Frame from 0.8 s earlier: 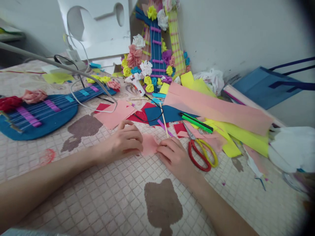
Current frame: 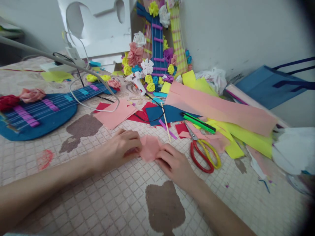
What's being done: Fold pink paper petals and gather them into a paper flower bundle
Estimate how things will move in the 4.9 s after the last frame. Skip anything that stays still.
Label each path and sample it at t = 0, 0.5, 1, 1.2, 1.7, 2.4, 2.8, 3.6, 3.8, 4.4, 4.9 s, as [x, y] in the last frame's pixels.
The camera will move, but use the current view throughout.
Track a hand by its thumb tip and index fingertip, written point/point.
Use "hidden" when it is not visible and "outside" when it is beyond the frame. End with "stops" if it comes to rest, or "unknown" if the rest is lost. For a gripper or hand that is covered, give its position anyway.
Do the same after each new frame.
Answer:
left hand: [138, 151]/[139, 153] [139, 153]/[137, 154] [139, 150]/[138, 152] [139, 150]/[138, 151] [138, 150]/[137, 151] [140, 149]/[138, 151] [139, 150]/[137, 151] [143, 149]/[144, 150] [142, 149]/[144, 150] [140, 150]/[142, 145] [140, 138]/[140, 132]
right hand: [158, 159]/[155, 161] [160, 157]/[159, 159] [161, 154]/[161, 158] [160, 153]/[161, 158] [160, 153]/[161, 157] [159, 153]/[160, 157] [159, 153]/[160, 158] [157, 153]/[154, 153] [157, 153]/[154, 153] [164, 154]/[158, 155] [169, 149]/[168, 145]

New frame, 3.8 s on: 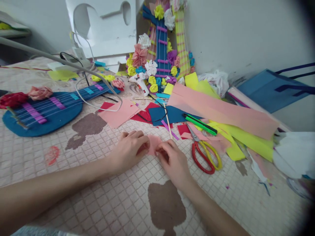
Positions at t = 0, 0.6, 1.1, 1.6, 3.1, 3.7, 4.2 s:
folded pink paper petal: [154, 145] [153, 145] [152, 146] [154, 136] [158, 146] stops
left hand: [145, 148]/[147, 149] [143, 149]/[145, 144] [144, 137]/[143, 132] [146, 137]/[141, 135] [147, 143]/[150, 145] [148, 148]/[151, 150] [149, 147]/[150, 150]
right hand: [160, 153]/[156, 153] [166, 154]/[161, 154] [172, 148]/[170, 145] [176, 147]/[174, 143] [173, 152]/[166, 153] [169, 155]/[166, 156] [170, 152]/[169, 155]

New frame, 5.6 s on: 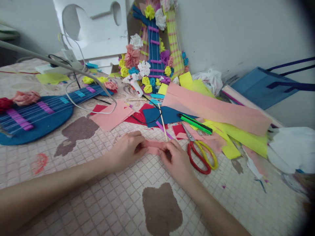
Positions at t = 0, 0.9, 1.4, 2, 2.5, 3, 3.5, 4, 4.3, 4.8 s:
left hand: [144, 147]/[142, 151] [142, 148]/[143, 149] [144, 148]/[145, 150] [143, 146]/[151, 146] [146, 152]/[151, 150] [148, 149]/[149, 151] [145, 140]/[145, 144] [146, 142]/[147, 144] [145, 141]/[145, 143] [143, 141]/[143, 143]
right hand: [162, 151]/[163, 154] [161, 151]/[162, 153] [161, 150]/[159, 150] [161, 154]/[156, 148] [161, 155]/[155, 148] [164, 153]/[156, 151] [162, 145]/[161, 147] stops

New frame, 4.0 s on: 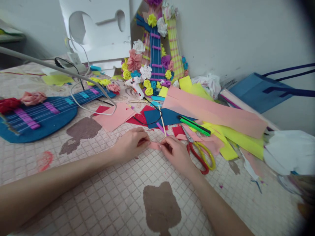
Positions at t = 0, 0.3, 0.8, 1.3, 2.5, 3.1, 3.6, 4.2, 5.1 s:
right hand: [161, 146]/[162, 148] [162, 145]/[162, 146] [161, 144]/[162, 146] [162, 145]/[162, 146] [160, 143]/[155, 144] [159, 147]/[159, 149] [158, 148]/[160, 149] [162, 143]/[164, 148] [161, 142]/[160, 146]

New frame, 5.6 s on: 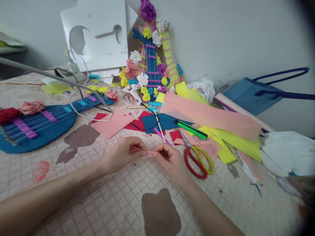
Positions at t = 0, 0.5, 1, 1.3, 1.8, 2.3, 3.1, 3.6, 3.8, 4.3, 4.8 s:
folded pink paper petal: [151, 153] [150, 144] [151, 145] [153, 143] [152, 149] [150, 156] [151, 157] [152, 151] [151, 151] [153, 153] [155, 154]
left hand: [149, 152]/[146, 154] [140, 137]/[138, 139] [148, 146]/[148, 151] [142, 135]/[143, 141] [146, 143]/[146, 147] [150, 153]/[150, 155] [151, 151]/[148, 155] [147, 145]/[145, 149] [150, 154]/[147, 152] [151, 145]/[152, 143] [151, 150]/[151, 153]
right hand: [154, 153]/[153, 155] [162, 146]/[163, 151] [161, 146]/[162, 151] [163, 145]/[165, 150] [159, 148]/[161, 153] [151, 154]/[155, 160] [151, 155]/[156, 162] [155, 155]/[159, 160] [156, 155]/[160, 161] [159, 156]/[163, 161] [171, 154]/[169, 159]

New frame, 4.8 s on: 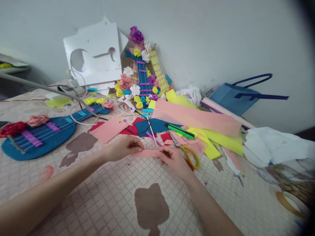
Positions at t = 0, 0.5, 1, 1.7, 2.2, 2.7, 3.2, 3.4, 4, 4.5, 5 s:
folded pink paper petal: [146, 153] [177, 141] [176, 139] [169, 143] [172, 142] stops
red and yellow scissors: [186, 154] [182, 154] [193, 153] [181, 154] stops
pink paper square: hidden hidden hidden hidden [111, 129] [110, 131] [138, 144] [139, 146] [137, 156] [137, 148] [138, 152]
left hand: [142, 150]/[143, 153] [175, 139]/[175, 138] [168, 140]/[169, 137] [162, 144]/[166, 141] [100, 140]/[108, 137] [112, 139]/[106, 140] [137, 158]/[136, 161] [135, 158]/[138, 158] [125, 160]/[128, 163] [129, 151]/[130, 153] [128, 160]/[128, 160]
right hand: [159, 153]/[159, 158] [183, 157]/[185, 150] [193, 154]/[198, 148] [178, 153]/[179, 147] [142, 157]/[139, 158] [144, 162]/[140, 165] [144, 160]/[139, 156] [147, 156]/[144, 158] [149, 168]/[141, 168] [145, 173]/[143, 159] [151, 163]/[145, 162]

